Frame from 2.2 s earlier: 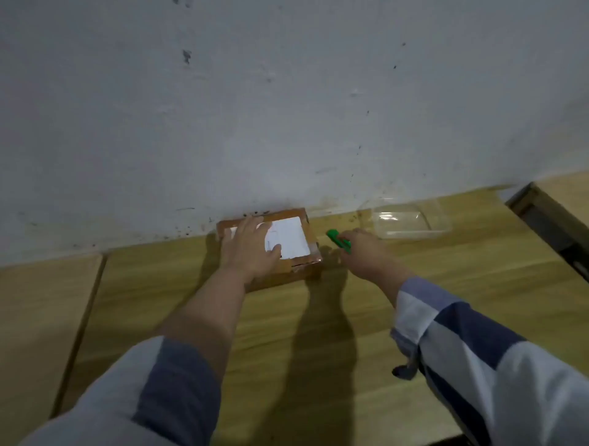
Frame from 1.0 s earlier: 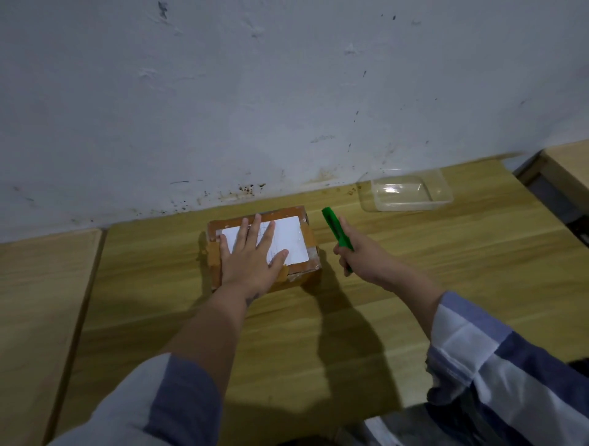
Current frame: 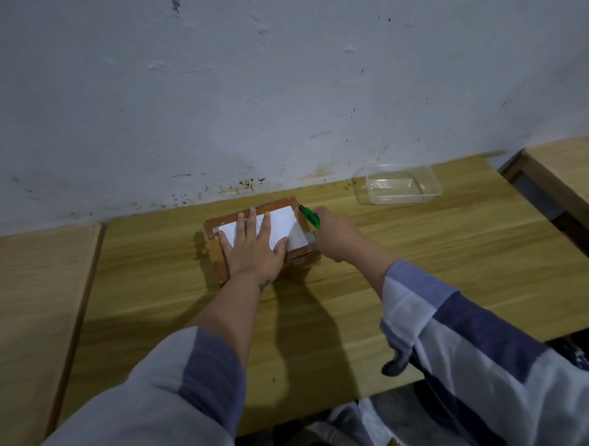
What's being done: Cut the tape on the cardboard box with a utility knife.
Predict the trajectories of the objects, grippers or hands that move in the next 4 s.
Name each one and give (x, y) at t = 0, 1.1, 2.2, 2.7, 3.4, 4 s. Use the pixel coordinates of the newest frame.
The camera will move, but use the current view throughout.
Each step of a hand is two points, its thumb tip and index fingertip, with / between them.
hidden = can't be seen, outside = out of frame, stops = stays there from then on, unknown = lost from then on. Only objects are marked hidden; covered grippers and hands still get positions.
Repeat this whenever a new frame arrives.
brown cardboard box with white label: (262, 241) (269, 238) (299, 215) stops
green utility knife: (312, 218) (333, 225) (339, 208) (334, 200) (331, 210) (347, 230)
left hand: (284, 234)/(266, 210) (294, 230)/(273, 212) (313, 228)/(285, 201) stops
right hand: (315, 236)/(314, 214) (315, 245)/(325, 223) (345, 220)/(347, 198) (339, 216)/(343, 187) (336, 234)/(337, 203) (354, 256)/(355, 217)

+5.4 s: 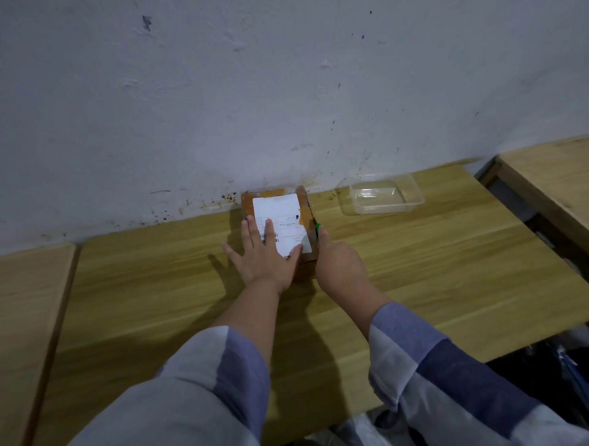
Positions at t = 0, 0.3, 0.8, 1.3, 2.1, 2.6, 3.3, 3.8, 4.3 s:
brown cardboard box with white label: (280, 232) (282, 231) (286, 228) (293, 228) (297, 227) stops
green utility knife: (318, 230) (320, 241) (333, 238) (353, 256) (338, 263) (325, 278) (329, 286) (358, 275) (351, 223)
left hand: (299, 241)/(266, 216) (299, 243)/(267, 217) (307, 236)/(278, 218) (312, 260)/(293, 228) (316, 273)/(302, 232) (313, 274)/(302, 232) (307, 273)/(301, 233) (323, 273)/(302, 236) (323, 229)/(298, 208)
right hand: (327, 255)/(324, 220) (333, 274)/(327, 232) (326, 250)/(343, 222) (349, 269)/(358, 243) (343, 280)/(351, 256) (327, 300)/(338, 274) (336, 311)/(344, 287) (360, 288)/(359, 269) (362, 227)/(366, 218)

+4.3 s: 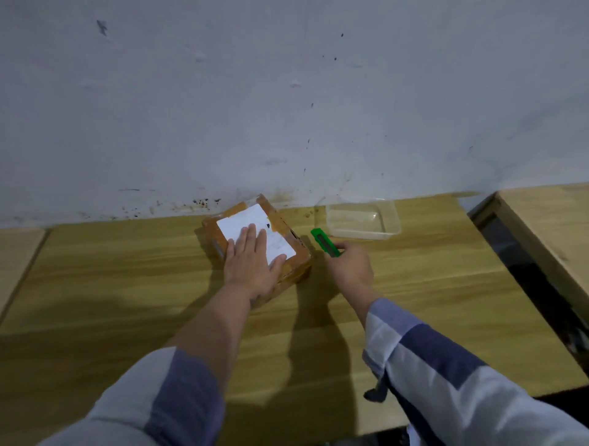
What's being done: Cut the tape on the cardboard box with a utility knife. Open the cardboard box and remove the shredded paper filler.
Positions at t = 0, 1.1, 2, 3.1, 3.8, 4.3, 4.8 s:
brown cardboard box with white label: (258, 246) (252, 258) (189, 311) (172, 322) (189, 287) (196, 288) (187, 287)
green utility knife: (327, 244) hidden (314, 249) stops
clear plastic container: (363, 219) (351, 223) (351, 233) stops
left hand: (281, 250)/(262, 224) (271, 270)/(261, 238) (184, 349)/(184, 303) (130, 323)/(121, 292) (129, 220)/(116, 187) (147, 241)/(135, 216) (179, 319)/(175, 269)
right hand: (326, 252)/(333, 243) (259, 213)/(252, 208) (233, 320)/(251, 293) (214, 318)/(208, 299) (217, 204)/(211, 183) (220, 228)/(222, 207) (190, 304)/(193, 268)

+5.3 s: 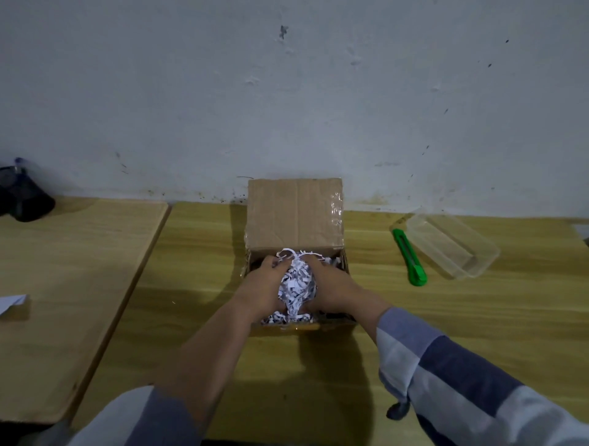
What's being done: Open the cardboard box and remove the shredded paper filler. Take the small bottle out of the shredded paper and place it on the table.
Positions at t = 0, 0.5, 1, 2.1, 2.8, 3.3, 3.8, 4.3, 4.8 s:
bunch of white shredded paper: (296, 285) (296, 274) (370, 255) (458, 336) (482, 348) (472, 355) (492, 357) (535, 369) (535, 369)
small mint-green bottles: hidden hidden hidden hidden (469, 315) (448, 308) (483, 292) (501, 300) (468, 288)
left hand: (285, 306)/(292, 255) (282, 286)/(292, 251) (359, 264)/(373, 229) (479, 342)/(454, 316) (471, 332)/(456, 314) (463, 336)/(432, 309) (469, 335)/(436, 307) (516, 321)/(491, 286) (483, 304)/(451, 277)
right hand: (301, 311)/(302, 255) (287, 303)/(297, 249) (369, 285)/(385, 226) (480, 342)/(474, 329) (506, 314)/(492, 300) (450, 304)/(446, 300) (477, 312)/(475, 296) (508, 298)/(501, 281) (530, 310)/(508, 297)

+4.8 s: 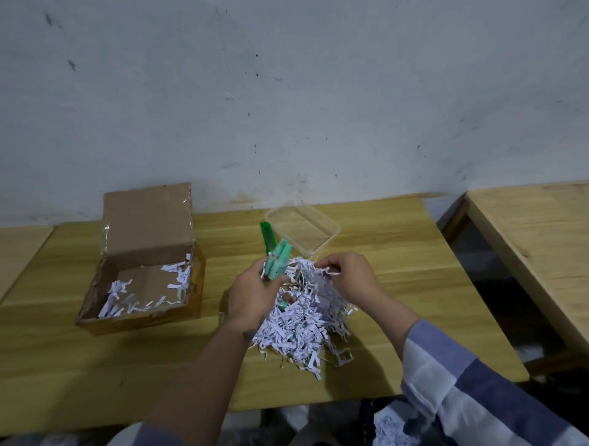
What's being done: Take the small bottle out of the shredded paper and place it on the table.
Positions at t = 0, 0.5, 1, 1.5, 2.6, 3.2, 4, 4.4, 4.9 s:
small mint-green bottles: (278, 260) (306, 255) (375, 235) stops
bundle of mint-green bottles and a red tube: (286, 300) hidden hidden hidden (281, 304) (291, 272) (272, 268) (285, 271) (292, 260)
left hand: (290, 272)/(272, 254) (317, 273)/(309, 258) (326, 293)/(314, 274) (329, 289)/(315, 259) (273, 333)/(263, 296) (298, 281)/(290, 262) (274, 274)/(271, 263) (287, 277)/(283, 264) (299, 267)/(288, 258)
right hand: (330, 272)/(315, 264) (310, 246)/(309, 240) (373, 235)/(378, 226) (370, 256)/(395, 234) (284, 304)/(293, 302) (303, 263)/(302, 258) (297, 258)/(293, 243) (305, 247)/(300, 238) (322, 256)/(318, 254)

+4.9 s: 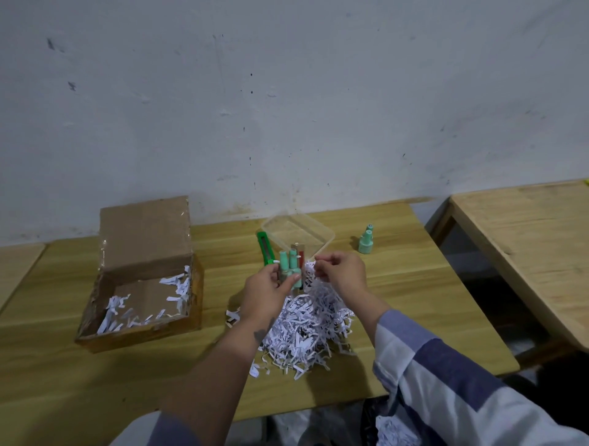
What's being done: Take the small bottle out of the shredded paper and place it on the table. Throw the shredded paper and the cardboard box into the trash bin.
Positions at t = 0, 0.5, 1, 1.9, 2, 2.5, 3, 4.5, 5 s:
bunch of white shredded paper: (302, 326) (302, 326) (302, 326) (309, 312) (308, 314) (308, 313) (297, 317) outside outside
bundle of mint-green bottles and a red tube: (292, 267) (307, 266) (320, 269) (383, 256) (382, 257) (372, 261) (388, 266) stops
left hand: (298, 273)/(287, 265) (289, 270)/(292, 261) (310, 270)/(314, 266) (322, 291)/(315, 282) (320, 295)/(313, 284) (317, 292)/(309, 284) (297, 365)/(267, 294) outside/(514, 431) outside/(442, 430)
right hand: (319, 262)/(315, 260) (300, 266)/(307, 247) (317, 270)/(321, 251) (375, 244)/(391, 238) (372, 252)/(390, 245) (367, 256)/(369, 248) (310, 329)/(311, 272) outside outside/(467, 445)

